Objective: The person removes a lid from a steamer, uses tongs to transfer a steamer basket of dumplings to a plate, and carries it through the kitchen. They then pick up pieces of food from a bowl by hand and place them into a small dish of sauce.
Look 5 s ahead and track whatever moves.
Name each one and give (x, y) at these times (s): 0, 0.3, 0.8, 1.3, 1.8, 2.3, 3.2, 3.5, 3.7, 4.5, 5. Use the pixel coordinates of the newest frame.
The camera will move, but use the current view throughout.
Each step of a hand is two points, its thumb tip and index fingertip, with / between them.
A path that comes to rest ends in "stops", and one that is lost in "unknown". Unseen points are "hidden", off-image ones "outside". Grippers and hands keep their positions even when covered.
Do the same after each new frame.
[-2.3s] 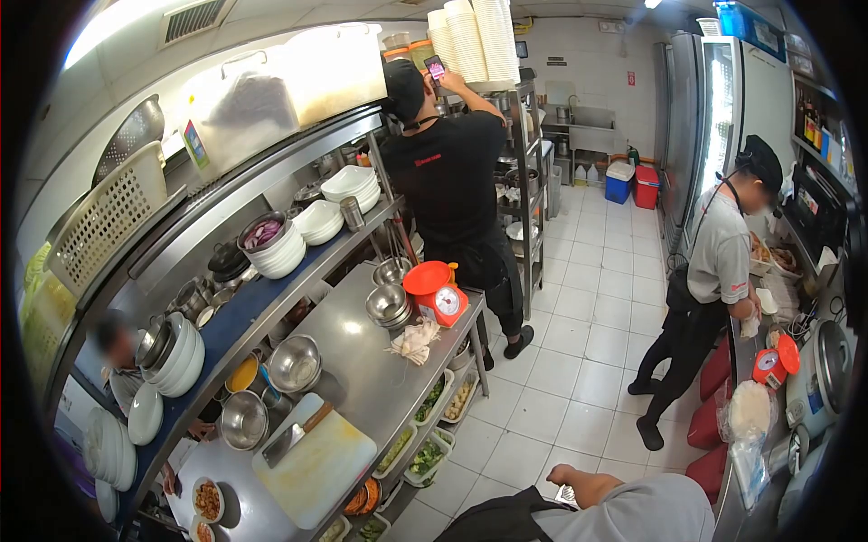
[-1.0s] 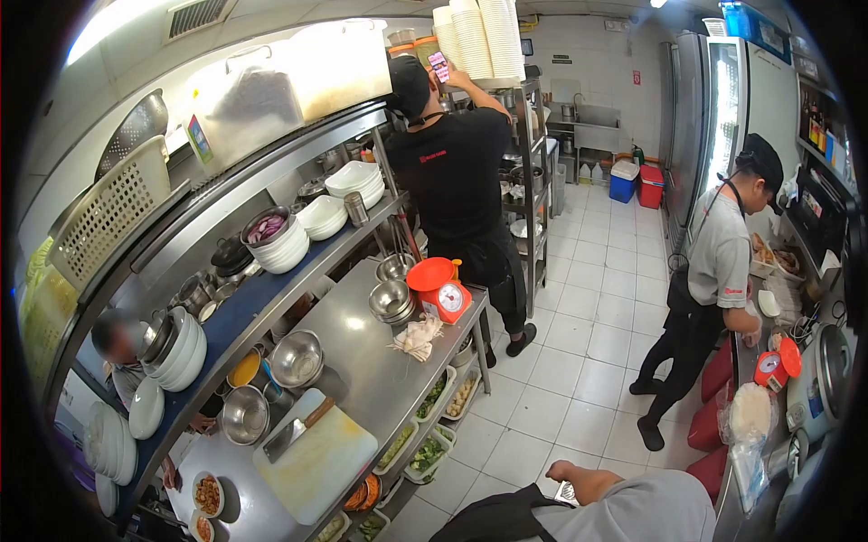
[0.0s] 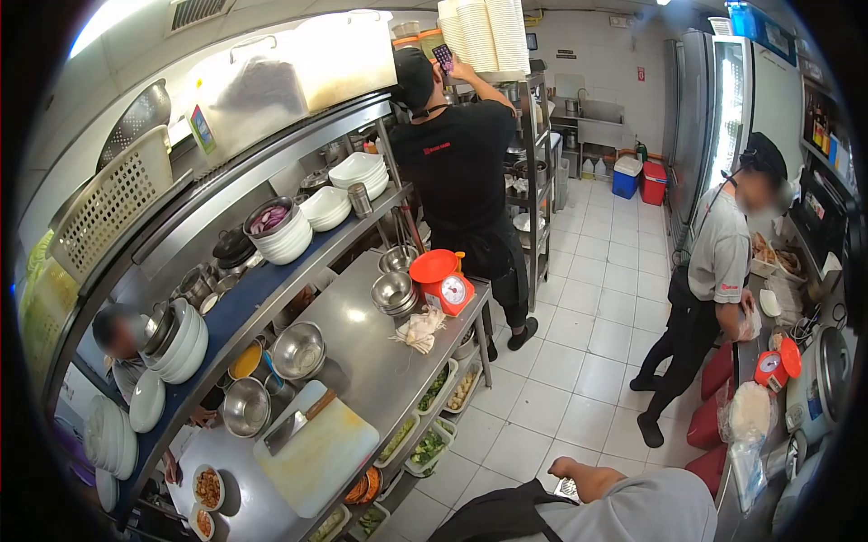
right hand: (545, 473)/(552, 473) (545, 473)/(551, 472) (543, 468)/(549, 469) (515, 469)/(518, 466) (349, 536)/(356, 531) (233, 516)/(234, 512) (193, 490)/(194, 489) (188, 483)/(188, 481) (191, 477)/(191, 475) (208, 499)/(212, 496) (200, 496)/(203, 496)

